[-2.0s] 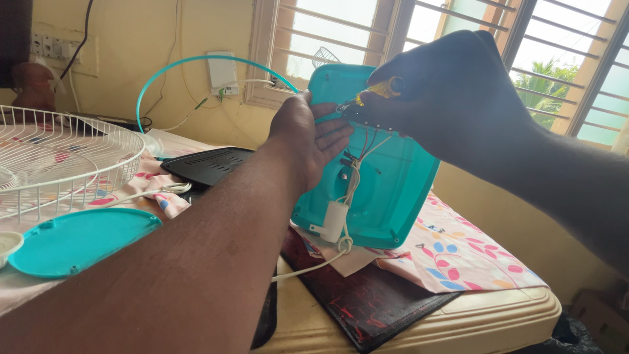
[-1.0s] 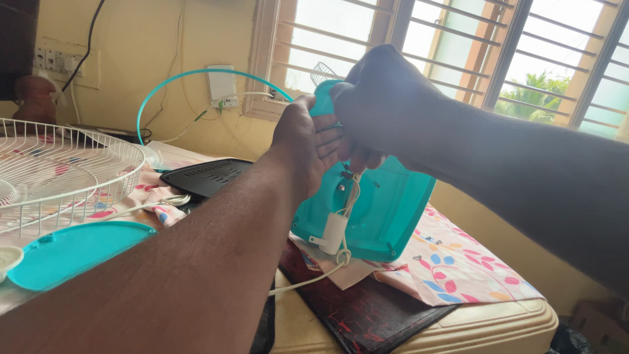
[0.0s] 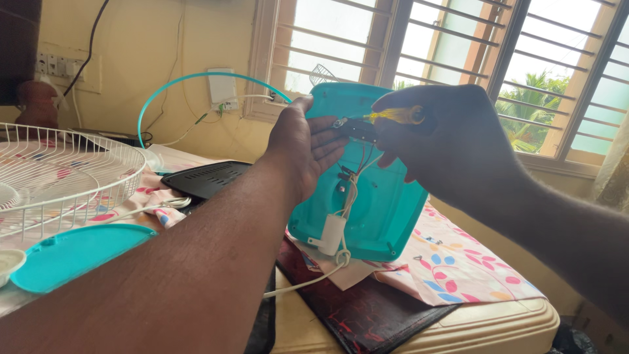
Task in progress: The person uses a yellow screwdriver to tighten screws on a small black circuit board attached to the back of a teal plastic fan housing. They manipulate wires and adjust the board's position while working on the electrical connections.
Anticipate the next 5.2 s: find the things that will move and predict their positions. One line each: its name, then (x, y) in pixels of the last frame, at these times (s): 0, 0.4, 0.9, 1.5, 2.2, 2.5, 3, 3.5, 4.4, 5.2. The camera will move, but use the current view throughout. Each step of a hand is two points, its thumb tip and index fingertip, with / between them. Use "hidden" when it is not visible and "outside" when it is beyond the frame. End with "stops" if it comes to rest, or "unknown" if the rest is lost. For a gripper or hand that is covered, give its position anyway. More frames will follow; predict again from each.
yellow screwdriver: (389, 116) (373, 112) (370, 111) (363, 113) (357, 128) (355, 133) (372, 130) (378, 115) hidden (361, 147)
left hand: (303, 99)/(336, 120) (304, 98)/(334, 121) (305, 97)/(334, 120) (306, 94)/(334, 118) (308, 91)/(331, 118) (314, 90)/(344, 111) (312, 91)/(333, 117) (307, 90)/(334, 118) (304, 87)/(332, 119) (309, 91)/(330, 118)
right hand: (378, 130)/(375, 115) (366, 130)/(363, 117) (362, 128)/(361, 114) (349, 124)/(377, 112) (355, 121)/(340, 143) (357, 137)/(337, 132) (388, 118)/(361, 143) (368, 129)/(369, 119) (341, 126)/(373, 126) (365, 121)/(348, 128)

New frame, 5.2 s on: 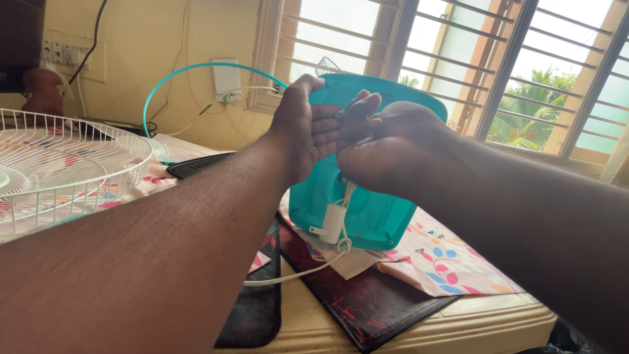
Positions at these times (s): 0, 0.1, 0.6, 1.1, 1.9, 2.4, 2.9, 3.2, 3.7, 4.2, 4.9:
yellow screwdriver: (366, 141) (366, 144) (392, 125) (404, 119) (388, 111) (375, 100) (364, 107) (354, 107) hidden hidden hidden
left hand: (316, 83)/(335, 111) (328, 101)/(346, 111) (336, 111)/(342, 111) (339, 113)/(338, 114) (337, 119)/(336, 114) (338, 120)/(336, 116) (337, 119)/(334, 115) (338, 120)/(336, 115) (338, 123)/(335, 114) (338, 112)/(336, 117) (330, 119)/(330, 116)
right hand: (371, 115)/(354, 121) (372, 122)/(355, 123) (405, 128)/(388, 134) (412, 110)/(396, 135) (385, 111)/(386, 108) (366, 117)/(374, 102) (351, 115)/(374, 94) (347, 100)/(369, 120) (369, 117)/(361, 122) (347, 109)/(355, 135) (359, 109)/(356, 113)

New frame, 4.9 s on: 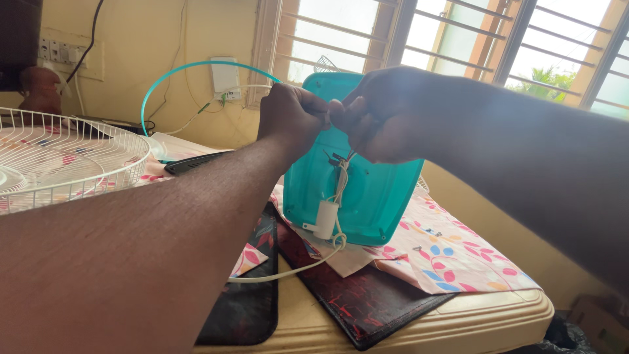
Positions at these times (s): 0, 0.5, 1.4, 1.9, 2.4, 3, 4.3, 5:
yellow screwdriver: hidden (345, 121) (349, 126) (354, 126) (360, 144) (361, 107) (365, 118) (360, 163)
teal plastic fan housing: (358, 160) (359, 159) (359, 162) (364, 161) (365, 163) (371, 164) (373, 161) (372, 166)
left hand: (324, 115)/(325, 112) (330, 112)/(332, 106) (302, 142)/(300, 121) (309, 142)/(304, 123) (307, 141)/(305, 123) (308, 138)/(313, 119) (308, 136)/(313, 120) (311, 147)/(307, 122)
right hand: (353, 104)/(350, 108) (344, 99)/(335, 114) (341, 111)/(345, 120) (364, 101)/(345, 102) (348, 112)/(345, 127) (348, 99)/(338, 116) (350, 107)/(335, 105) (350, 127)/(333, 128)

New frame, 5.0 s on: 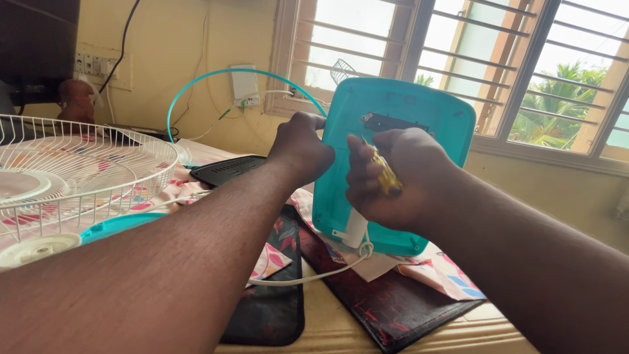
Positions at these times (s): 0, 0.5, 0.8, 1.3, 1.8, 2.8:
yellow screwdriver: (380, 165) (463, 139) (471, 134) (462, 146) (432, 103) (391, 103)
small black circuit board: (396, 125) (391, 127) (394, 122) (397, 123) (393, 122) (384, 120)
left hand: (330, 149)/(325, 124) (361, 118)/(345, 126) (364, 109)/(354, 116) (361, 109)/(358, 115) (363, 115)/(357, 115) (357, 122)/(349, 113)
right hand: (370, 130)/(354, 131) (458, 119)/(439, 130) (454, 122)/(442, 136) (445, 137)/(437, 148) (430, 106)/(430, 106) (375, 120)/(395, 101)

